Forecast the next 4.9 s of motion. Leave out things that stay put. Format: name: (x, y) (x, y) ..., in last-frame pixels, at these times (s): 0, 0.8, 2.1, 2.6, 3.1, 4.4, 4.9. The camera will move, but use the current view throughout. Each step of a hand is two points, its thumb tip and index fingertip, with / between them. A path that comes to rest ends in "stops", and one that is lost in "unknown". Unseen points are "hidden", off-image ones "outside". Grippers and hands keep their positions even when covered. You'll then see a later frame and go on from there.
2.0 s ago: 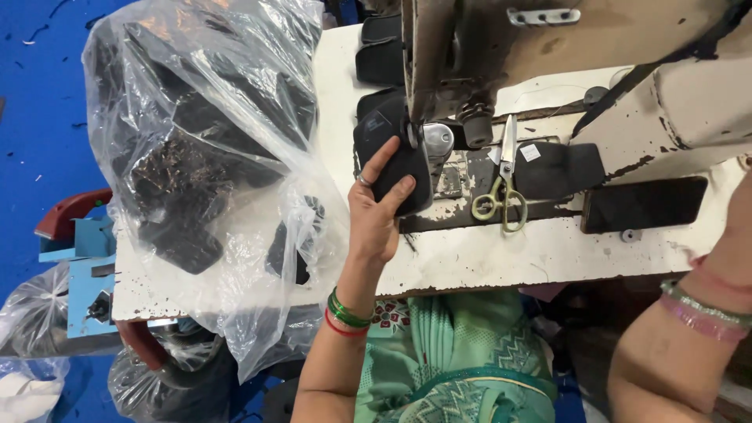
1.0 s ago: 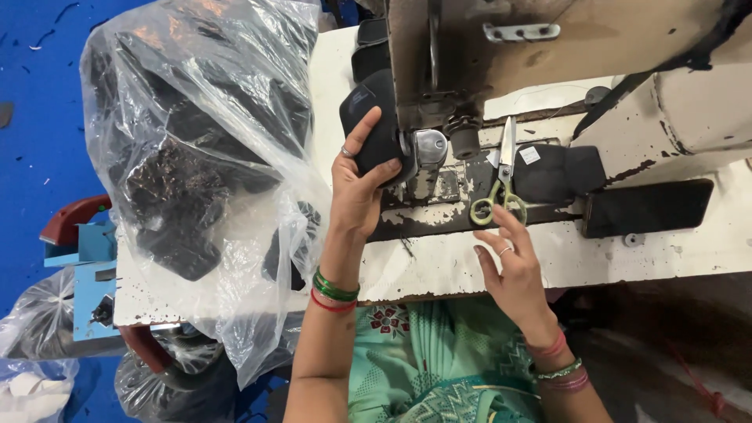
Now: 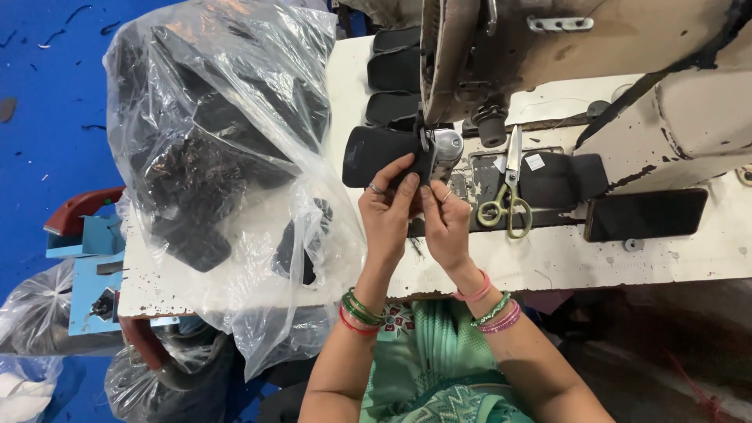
black fabric shoe tongue: (384, 157) (383, 170) (398, 163) (391, 127) (403, 146) stops
black fabric shoe tongue: (302, 241) (302, 241) (302, 241) (302, 241) (302, 241) (433, 278) (440, 276)
left hand: (409, 176)/(411, 160) (372, 182)/(334, 158) (412, 187)/(378, 177) (407, 154)/(368, 131) (322, 285)/(329, 275) (407, 273)/(400, 252) (427, 268)/(420, 247)
right hand: (423, 187)/(413, 195) (431, 167)/(425, 186) (467, 187)/(470, 178) unknown

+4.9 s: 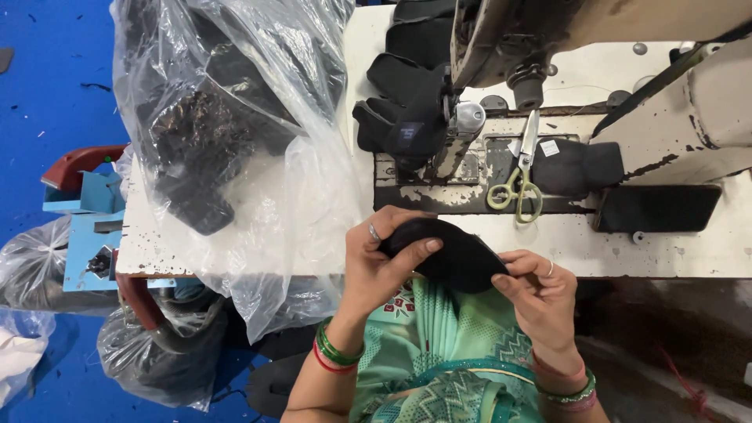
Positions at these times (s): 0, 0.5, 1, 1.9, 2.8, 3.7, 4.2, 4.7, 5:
black fabric shoe tongue: (447, 253) (469, 208) (434, 145) (431, 133) (427, 123) (429, 93) (411, 130) (400, 128) (397, 123)
left hand: (435, 242)/(430, 220) (458, 174)/(454, 166) (428, 105)/(422, 99) (443, 151)/(434, 116) (440, 161)/(432, 108) (449, 125)/(433, 71) (436, 158)/(405, 113) (432, 147)/(413, 117) (374, 127)/(330, 106)
right hand: (498, 279)/(504, 275) (507, 236)/(527, 228) (466, 172)/(487, 168) (466, 165)/(476, 149) outside (487, 235)/(487, 227) (448, 172)/(441, 158) (441, 158)/(434, 160) (443, 144)/(434, 161)

